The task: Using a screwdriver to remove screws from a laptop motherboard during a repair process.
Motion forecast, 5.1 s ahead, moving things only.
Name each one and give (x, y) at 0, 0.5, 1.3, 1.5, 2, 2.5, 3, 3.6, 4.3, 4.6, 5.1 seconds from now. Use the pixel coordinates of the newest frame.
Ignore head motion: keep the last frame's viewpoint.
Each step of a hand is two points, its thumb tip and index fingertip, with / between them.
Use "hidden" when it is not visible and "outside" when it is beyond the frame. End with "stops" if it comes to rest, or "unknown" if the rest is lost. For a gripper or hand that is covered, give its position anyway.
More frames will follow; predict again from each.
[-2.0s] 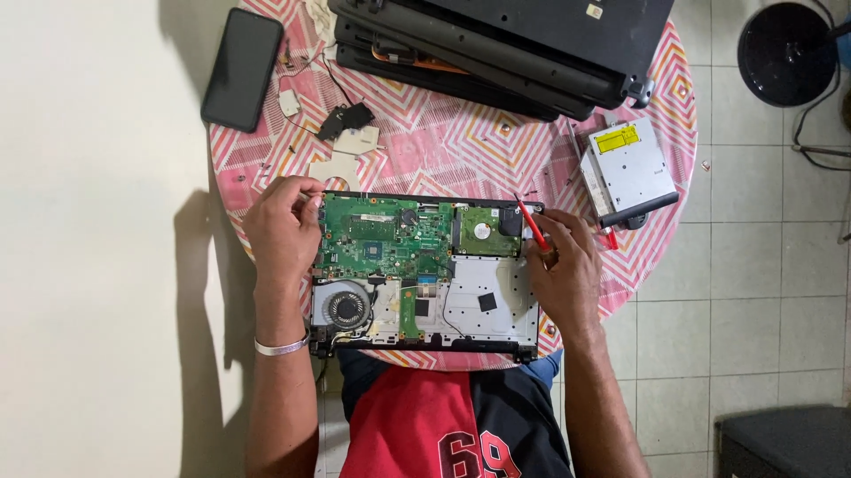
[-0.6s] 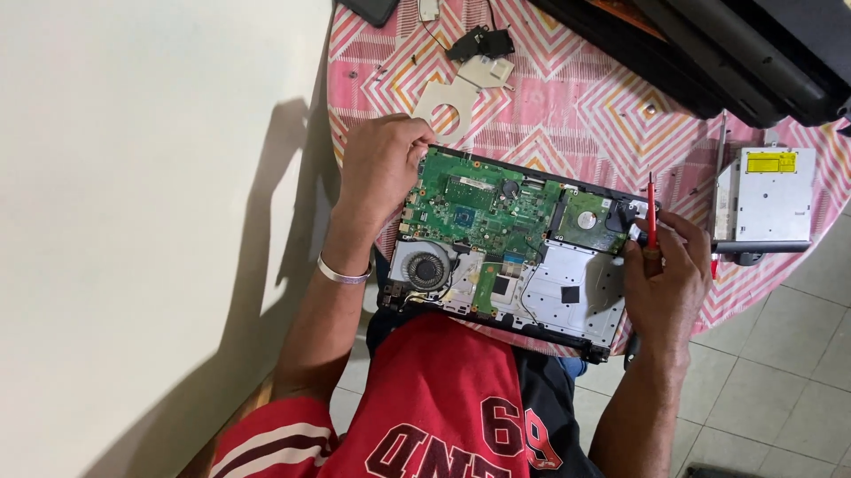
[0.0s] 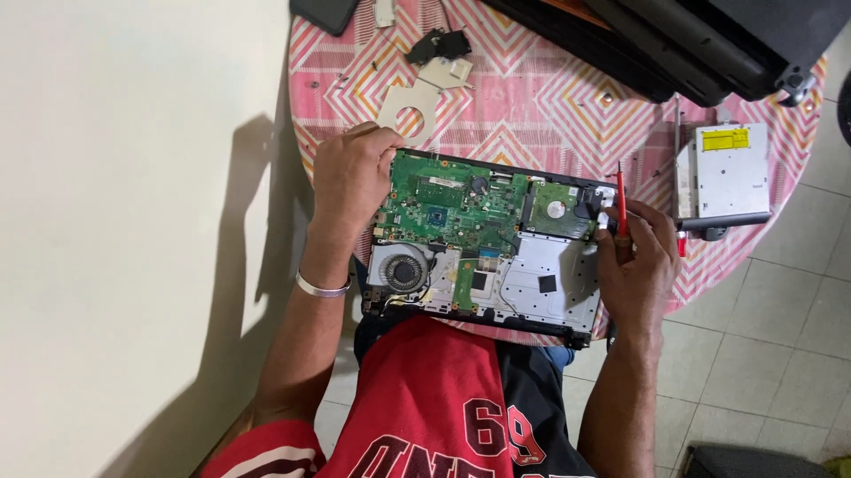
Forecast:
red screwdriver: (621, 216) (652, 221) (637, 220) (637, 219) (637, 218) (639, 222) (639, 223) (640, 223) (644, 220) (643, 217) (641, 212)
left hand: (391, 154)/(401, 149) (395, 148)/(404, 144) (389, 153)/(399, 139) (383, 155)/(391, 138) (385, 155)/(393, 142) (385, 145)/(393, 133) (391, 148)/(399, 138) (524, 179)/(534, 165) stops
right hand: (607, 232)/(611, 209) (629, 236)/(643, 207) (618, 236)/(636, 205) (618, 235)/(632, 203) (616, 235)/(630, 205) (622, 238)/(635, 207) (623, 239)/(634, 208) (624, 239)/(639, 208) (624, 235)/(639, 205) (623, 236)/(641, 203) (628, 241)/(650, 206)

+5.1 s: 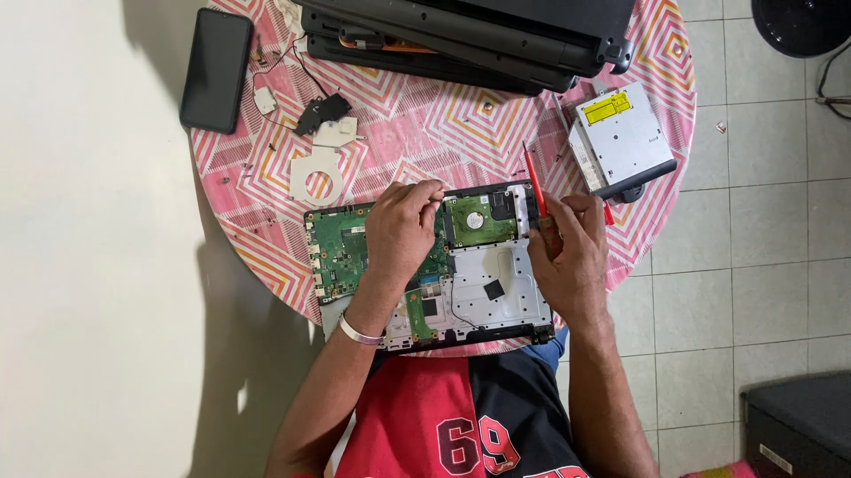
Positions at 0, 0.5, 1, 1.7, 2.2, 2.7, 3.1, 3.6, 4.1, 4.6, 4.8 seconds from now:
red screwdriver: (540, 202) (518, 224) (497, 213) (470, 206) (468, 193) (475, 183) (463, 189) (463, 205) (470, 193) (445, 192) (437, 189)
left hand: (435, 204)/(440, 189) (435, 204)/(442, 183) (434, 203)/(441, 182) (434, 203)/(440, 183) (437, 203)/(442, 192) (435, 205)/(444, 185) (438, 204)/(439, 200) (437, 206)/(436, 206) (460, 212)/(456, 194) (450, 203)/(451, 172) (444, 201)/(430, 153)
right hand: (539, 232)/(544, 195) (525, 235)/(533, 208) (488, 216)/(515, 196) (461, 209)/(484, 176) (451, 194)/(479, 163) (464, 188)/(480, 169) (461, 190)/(443, 159) (444, 210)/(432, 168) (432, 192)/(465, 181) (426, 213)/(420, 185) (415, 218)/(413, 165)

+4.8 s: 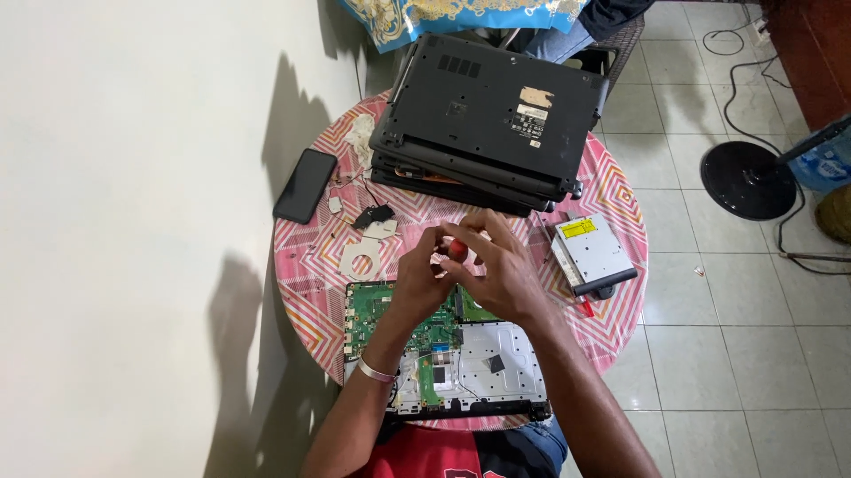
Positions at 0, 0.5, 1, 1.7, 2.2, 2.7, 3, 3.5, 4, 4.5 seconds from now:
left hand: (460, 267)/(452, 232) (466, 271)/(451, 211) (458, 273)/(445, 212) (465, 271)/(445, 210) (454, 276)/(443, 215) (472, 277)/(455, 214) (464, 276)/(446, 210) (466, 272)/(452, 208) (458, 275)/(442, 210) (457, 276)/(443, 209)
right hand: (441, 263)/(443, 228) (452, 259)/(438, 248) (456, 258)/(436, 249) (454, 273)/(441, 244) (451, 262)/(439, 257) (446, 266)/(454, 250) (451, 261)/(440, 255) (460, 260)/(448, 257) (453, 259)/(437, 256) (457, 261)/(446, 255)

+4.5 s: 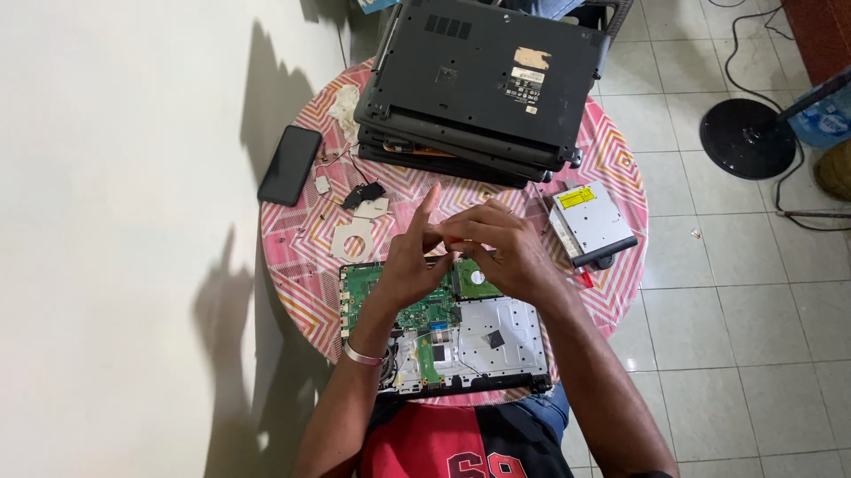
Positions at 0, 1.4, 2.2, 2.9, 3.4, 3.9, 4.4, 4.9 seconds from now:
red screwdriver: (453, 240) (444, 235) (512, 238) (538, 269) (523, 276) stops
left hand: (453, 256)/(435, 187) (446, 252)/(438, 190) (433, 262)/(440, 249) (399, 255)/(405, 253) (279, 276)/(280, 270) (293, 284)/(294, 280) (314, 265)/(313, 263) (336, 265)/(335, 266)
right hand: (452, 242)/(440, 236) (426, 247)/(430, 223) (520, 222)/(537, 237) (553, 296)/(551, 274) (528, 295)/(535, 279) stops

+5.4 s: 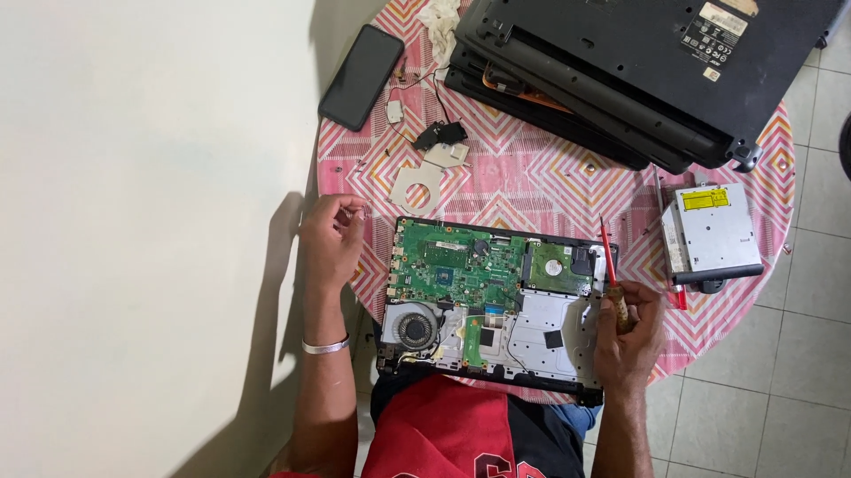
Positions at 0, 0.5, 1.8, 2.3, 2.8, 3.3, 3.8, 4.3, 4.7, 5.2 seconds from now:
red screwdriver: (613, 280) (611, 277) (611, 277) (613, 278) (614, 278) (613, 279) (587, 272) (520, 240) (494, 233) (482, 232)
left hand: (359, 215)/(364, 207) (351, 218)/(354, 200) (378, 174)/(377, 176) (446, 232)/(454, 226) stops
right hand: (615, 300)/(630, 284) (614, 300)/(630, 285) (612, 299)/(625, 282) (611, 299)/(626, 282) (613, 300)/(628, 284) (610, 300)/(626, 283) (593, 287)/(602, 265) (523, 250)/(543, 229) (497, 245)/(501, 222) (483, 242)/(486, 213)

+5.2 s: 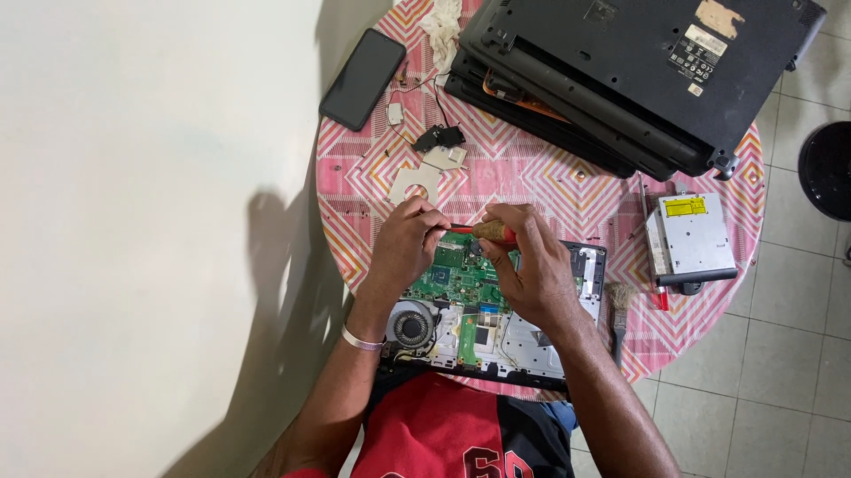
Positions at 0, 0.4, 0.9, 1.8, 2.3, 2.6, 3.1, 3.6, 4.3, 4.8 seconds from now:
red screwdriver: (485, 231) (473, 225) (458, 218) (447, 207) (456, 216) (450, 210) (445, 214) (457, 214) (448, 213) (457, 221)
left hand: (441, 232)/(447, 230) (453, 232)/(456, 223) (455, 226)/(456, 223) (451, 225)/(449, 189) (450, 231)/(459, 187) (462, 223)/(451, 209) (456, 226)/(454, 209) (455, 232)/(452, 163) (455, 229)/(430, 155) (465, 234)/(448, 160)
right hand: (485, 240)/(490, 212) (459, 227)/(465, 196) (449, 221)/(443, 205) (444, 213)/(440, 202) (439, 222)/(438, 207) (440, 232)/(432, 177) (434, 227)/(428, 212) (437, 224)/(450, 219) (437, 241)/(423, 196) (448, 231)/(419, 203)

